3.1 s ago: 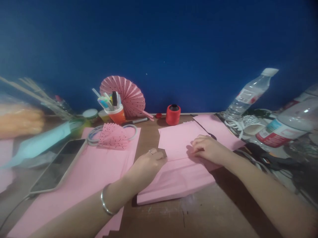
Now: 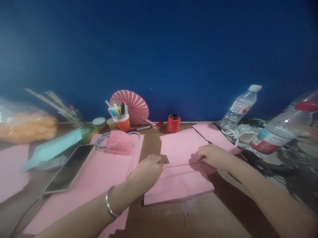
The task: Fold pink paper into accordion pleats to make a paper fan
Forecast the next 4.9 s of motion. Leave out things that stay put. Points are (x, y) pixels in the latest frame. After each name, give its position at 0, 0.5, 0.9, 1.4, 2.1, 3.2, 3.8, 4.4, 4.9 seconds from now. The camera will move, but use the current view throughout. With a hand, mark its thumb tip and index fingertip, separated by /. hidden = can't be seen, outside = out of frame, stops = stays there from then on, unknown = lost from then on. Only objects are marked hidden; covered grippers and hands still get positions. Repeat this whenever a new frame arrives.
pink paper sheet with pleats: (178, 181) (177, 182) (176, 181) (176, 182) (172, 159) (171, 157) stops
right hand: (202, 157)/(199, 163) (181, 164)/(179, 168) (182, 164)/(182, 168) (180, 164)/(181, 167) (186, 167)/(186, 170) (181, 169)/(178, 170) stops

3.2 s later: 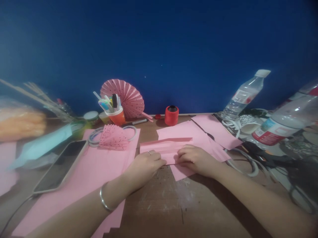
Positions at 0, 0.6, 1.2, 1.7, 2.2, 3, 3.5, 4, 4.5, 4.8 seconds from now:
pink paper sheet with pleats: (168, 151) (168, 151) (168, 151) (168, 151) (168, 151) (168, 151) (166, 154) (164, 144) (177, 159) (179, 155)
left hand: (161, 166)/(166, 164) (157, 166)/(162, 166) (162, 167)/(169, 164) (160, 170)/(171, 166) (156, 172)/(171, 166) (149, 199)/(153, 167) (150, 170)/(152, 166) (153, 153)/(159, 150) (168, 144)/(167, 147) (171, 141)/(170, 146)
right hand: (179, 164)/(176, 165) (179, 163)/(176, 165) (179, 163)/(175, 165) (179, 164)/(175, 165) (194, 160)/(196, 164) (170, 198)/(161, 158) (184, 176)/(185, 150) (176, 149)/(173, 151) (197, 141)/(190, 141) (195, 137)/(194, 143)

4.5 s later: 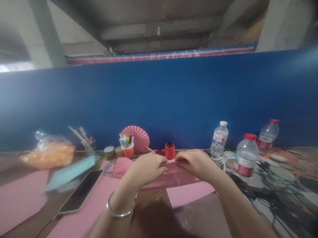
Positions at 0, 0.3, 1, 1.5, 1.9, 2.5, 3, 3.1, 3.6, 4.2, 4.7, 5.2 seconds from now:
pink paper sheet with pleats: (170, 175) (171, 172) (170, 162) (171, 159) (173, 173) (171, 199) (171, 198) (171, 199) (171, 197) (170, 198) (171, 198) (172, 199)
left hand: (164, 164)/(165, 168) (166, 162)/(167, 168) (166, 159)/(166, 163) (168, 157)/(170, 157) (170, 166)/(172, 161) (169, 185)/(168, 188) (161, 185)/(163, 187) (159, 187)/(163, 187) (159, 189)/(165, 187) (160, 190)/(167, 189) (162, 193)/(170, 185) (168, 201)/(171, 187)
right hand: (180, 163)/(177, 164) (179, 161)/(179, 165) (174, 159)/(173, 161) (176, 156)/(175, 158) (181, 165)/(174, 160) (175, 186)/(175, 186) (177, 187)/(176, 189) (178, 188)/(176, 189) (178, 186)/(175, 188) (179, 187)/(175, 189) (180, 185)/(176, 188) (183, 185)/(179, 189)

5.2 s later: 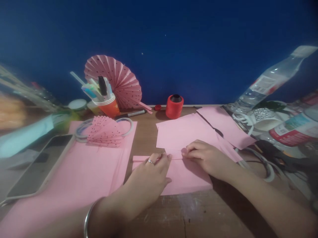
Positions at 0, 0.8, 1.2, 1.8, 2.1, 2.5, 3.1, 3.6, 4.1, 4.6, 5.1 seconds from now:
pink paper sheet with pleats: (174, 173) (175, 173) (170, 174) (170, 175) (169, 174) (171, 174) (172, 176) (171, 184) (170, 191) stops
left hand: (168, 176)/(171, 157) (169, 176)/(170, 160) (161, 176)/(155, 156) (162, 183)/(157, 158) (158, 188)/(141, 160) (153, 171)/(143, 166) (162, 168)/(165, 161) (161, 168)/(164, 166) (159, 169)/(160, 169) (167, 178)/(164, 167) (164, 175)/(159, 173)
right hand: (189, 156)/(183, 160) (193, 153)/(182, 149) (182, 173)/(171, 161) (182, 173)/(171, 162) (184, 172)/(172, 161) (211, 166)/(204, 169) (180, 167)/(176, 163) (180, 166)/(175, 164) (179, 166)/(176, 166) (178, 171)/(175, 166) (179, 173)/(180, 171)

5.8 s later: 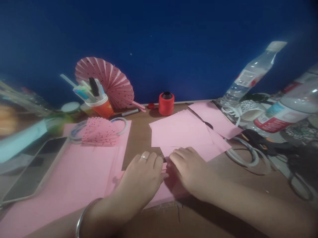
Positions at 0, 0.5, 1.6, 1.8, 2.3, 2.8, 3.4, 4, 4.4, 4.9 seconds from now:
pink paper sheet with pleats: (164, 187) (162, 190) (163, 186) (165, 185) (155, 177) (156, 187) (161, 188) stops
left hand: (162, 171)/(156, 168) (161, 174)/(157, 166) (159, 171)/(161, 172) (158, 170)/(158, 175) (154, 158)/(160, 159) (162, 160)/(165, 169) (164, 163)/(166, 172) (163, 165)/(167, 172) (166, 166)/(168, 171) (164, 166)/(165, 176)
right hand: (173, 166)/(173, 168) (173, 172)/(175, 167) (173, 168)/(179, 170) (173, 167)/(179, 171) (178, 147)/(177, 144) (172, 156)/(175, 137) (172, 156)/(171, 158) (179, 145)/(170, 155) (172, 159)/(168, 159) (172, 159)/(170, 161)

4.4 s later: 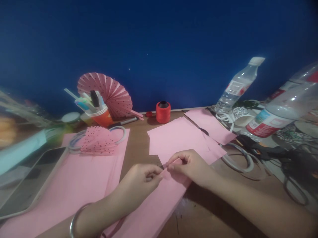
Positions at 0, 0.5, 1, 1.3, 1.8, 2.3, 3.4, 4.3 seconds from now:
pink paper sheet with pleats: (159, 198) (159, 198) (159, 193) (161, 198) (164, 183) (168, 180) (179, 182) (164, 166)
left hand: (163, 174)/(166, 180) (162, 174)/(163, 184) (158, 175)/(165, 182) (159, 177)/(164, 186) (157, 170)/(160, 174) (159, 170)/(165, 169) (156, 169)/(161, 167) (142, 157)/(145, 158)
right hand: (169, 167)/(166, 167) (169, 167)/(167, 169) (176, 163)/(177, 166) (175, 169)/(172, 176) (177, 165)/(173, 169) (174, 167)/(170, 171) (174, 165)/(170, 170) (185, 148)/(181, 150)

